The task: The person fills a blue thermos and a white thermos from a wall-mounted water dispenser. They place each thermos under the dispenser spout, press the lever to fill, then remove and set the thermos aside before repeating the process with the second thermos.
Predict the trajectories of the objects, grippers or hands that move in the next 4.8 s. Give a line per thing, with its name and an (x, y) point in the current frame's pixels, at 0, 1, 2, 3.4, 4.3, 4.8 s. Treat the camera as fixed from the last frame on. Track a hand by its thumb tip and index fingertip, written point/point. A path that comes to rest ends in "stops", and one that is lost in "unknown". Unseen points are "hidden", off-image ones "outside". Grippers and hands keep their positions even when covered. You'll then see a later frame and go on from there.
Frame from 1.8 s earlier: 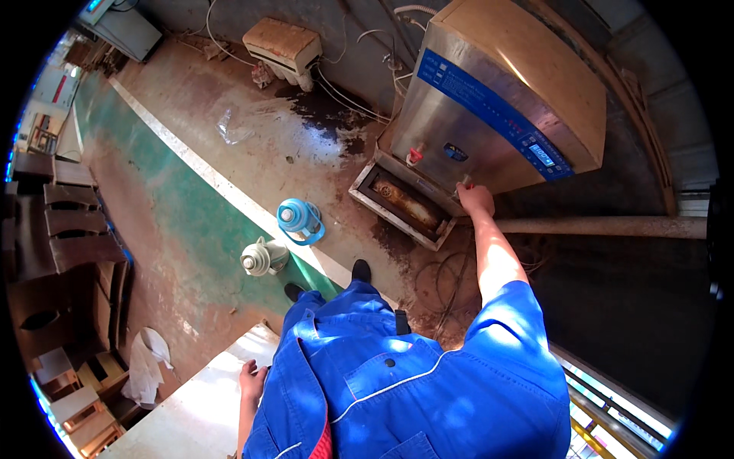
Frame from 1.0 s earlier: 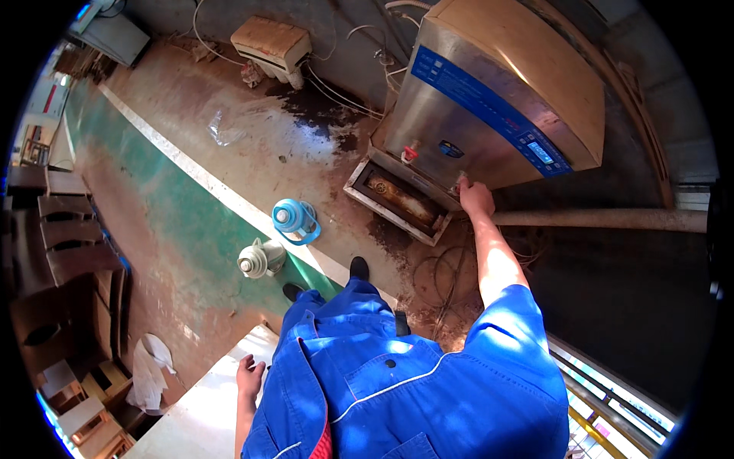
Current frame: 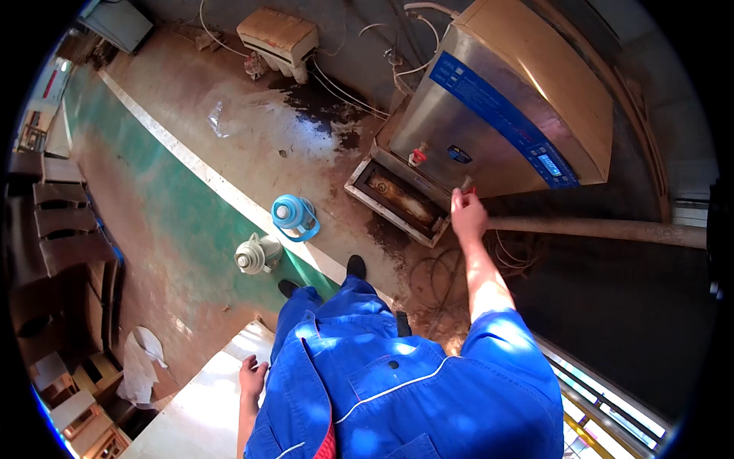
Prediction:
left hand: (265, 364)/(253, 355) (220, 328)/(215, 322) (244, 334)/(235, 326) stops
right hand: (456, 191)/(461, 205) (400, 278)/(402, 286) (463, 191)/(474, 197) stops

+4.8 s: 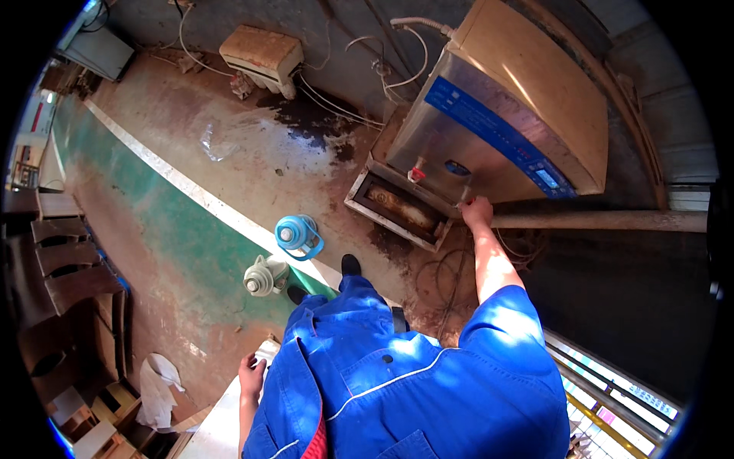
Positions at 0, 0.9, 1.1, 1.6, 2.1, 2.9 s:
left hand: (263, 361)/(253, 353) (266, 364)/(255, 356) (268, 364)/(257, 357) (269, 360)/(261, 355) (249, 315)/(251, 317) (245, 279)/(242, 282)
right hand: (460, 203)/(469, 202) (465, 200)/(476, 201) (424, 230)/(429, 232) (378, 270)/(388, 272) (338, 253)/(346, 252) (329, 243)/(332, 246)

